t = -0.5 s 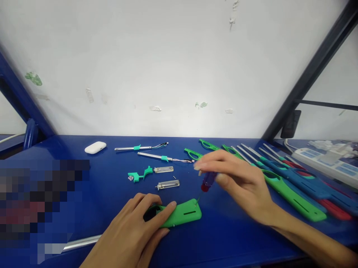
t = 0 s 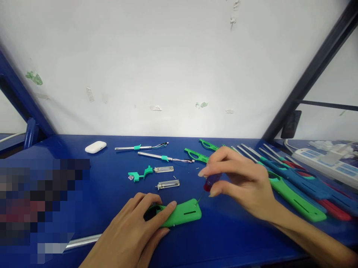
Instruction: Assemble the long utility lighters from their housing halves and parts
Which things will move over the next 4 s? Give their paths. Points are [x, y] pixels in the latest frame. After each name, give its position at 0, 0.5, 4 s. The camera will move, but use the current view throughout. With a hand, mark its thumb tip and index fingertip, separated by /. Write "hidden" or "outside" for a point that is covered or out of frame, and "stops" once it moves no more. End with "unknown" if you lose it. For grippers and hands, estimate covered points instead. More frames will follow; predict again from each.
assembled green utility lighter: [164, 216] [165, 216] [305, 182]
screwdriver with purple and red handle: [206, 188] [206, 186] [216, 180]
left hand: [158, 223]/[178, 204] [158, 222]/[178, 205] [139, 192]/[147, 183]
right hand: [205, 183]/[199, 174] [206, 181]/[197, 171] [212, 167]/[206, 155]

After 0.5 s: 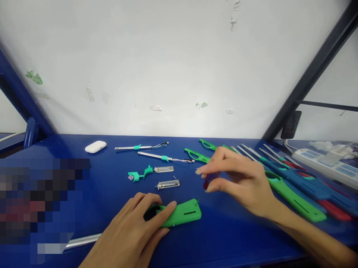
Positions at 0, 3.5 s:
assembled green utility lighter: [164, 216] [305, 183]
screwdriver with purple and red handle: [206, 186] [216, 180]
left hand: [158, 222]/[178, 205] [139, 192]/[147, 183]
right hand: [207, 181]/[197, 171] [212, 167]/[206, 155]

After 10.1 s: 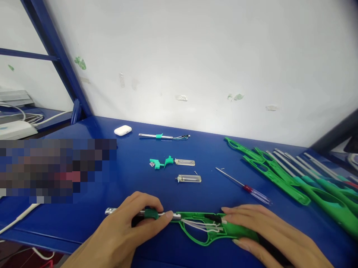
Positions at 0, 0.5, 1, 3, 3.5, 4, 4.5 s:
metal nozzle tube with teal slider and wires: hidden hidden [151, 214] [159, 211] [152, 211] [132, 209] [132, 209]
teal plastic trigger: [157, 163] [157, 163] [157, 163] [157, 163] [159, 162] [201, 231] [206, 226]
right hand: [238, 238]/[225, 220] [239, 238]/[226, 220] [238, 237]/[224, 219] [238, 237]/[217, 224] [231, 236]/[218, 234] [232, 232]/[219, 232] [230, 230]/[218, 232]

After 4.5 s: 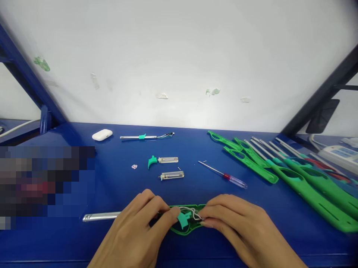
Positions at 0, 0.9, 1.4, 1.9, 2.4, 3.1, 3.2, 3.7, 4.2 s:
green lighter housing half: [195, 218] [197, 219] [197, 217] [202, 216] [197, 216] [196, 216] [196, 216] [196, 215] [202, 212]
metal nozzle tube with teal slider and wires: [114, 216] [119, 215] [120, 214] [124, 211] [112, 217] [116, 217] stops
teal plastic trigger: [184, 219] [187, 221] [189, 217] [190, 216] [190, 214] stops
left hand: [160, 212]/[180, 212] [164, 210]/[180, 221] [160, 209]/[187, 209] [161, 209]/[189, 210] [166, 205]/[183, 209] [155, 212]/[178, 212] [156, 212]/[177, 212] [160, 208]/[182, 209] [180, 215]/[184, 217]
right hand: [206, 219]/[197, 222] [208, 218]/[201, 228] [208, 219]/[199, 224] [195, 226]/[193, 215] [189, 222]/[182, 212] [191, 221]/[183, 209] [191, 219]/[183, 209] [191, 219]/[182, 216] [213, 215]/[204, 221]

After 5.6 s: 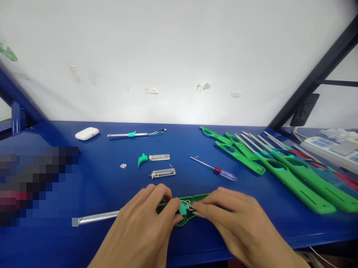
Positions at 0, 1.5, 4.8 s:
green lighter housing half: [192, 207] [196, 226] [197, 230]
metal nozzle tube with teal slider and wires: [113, 214] [123, 208] [129, 215]
teal plastic trigger: [183, 208] [182, 220] [184, 227]
left hand: [169, 207]/[177, 218] [158, 217]/[174, 218] [138, 211]/[157, 203]
right hand: [204, 212]/[188, 213] [191, 205]/[195, 214] [188, 162]/[189, 166]

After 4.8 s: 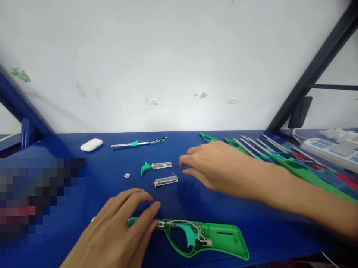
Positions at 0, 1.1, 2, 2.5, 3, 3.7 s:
clear fuel tank: [166, 181] [164, 182] [161, 180] [160, 181] [160, 180] [159, 187]
small metal valve lever: [127, 176] hidden [146, 181] [144, 180] [147, 184] [146, 185]
left hand: [143, 221]/[161, 212] [123, 177]/[125, 186] [138, 182]/[149, 181] [136, 186]/[146, 186] [141, 186]/[139, 194] [138, 185]/[125, 207]
right hand: [189, 170]/[191, 173] [179, 177]/[167, 177] [163, 180]/[161, 180] [160, 184]/[162, 181] [161, 183]/[162, 181] [159, 187]/[167, 193]

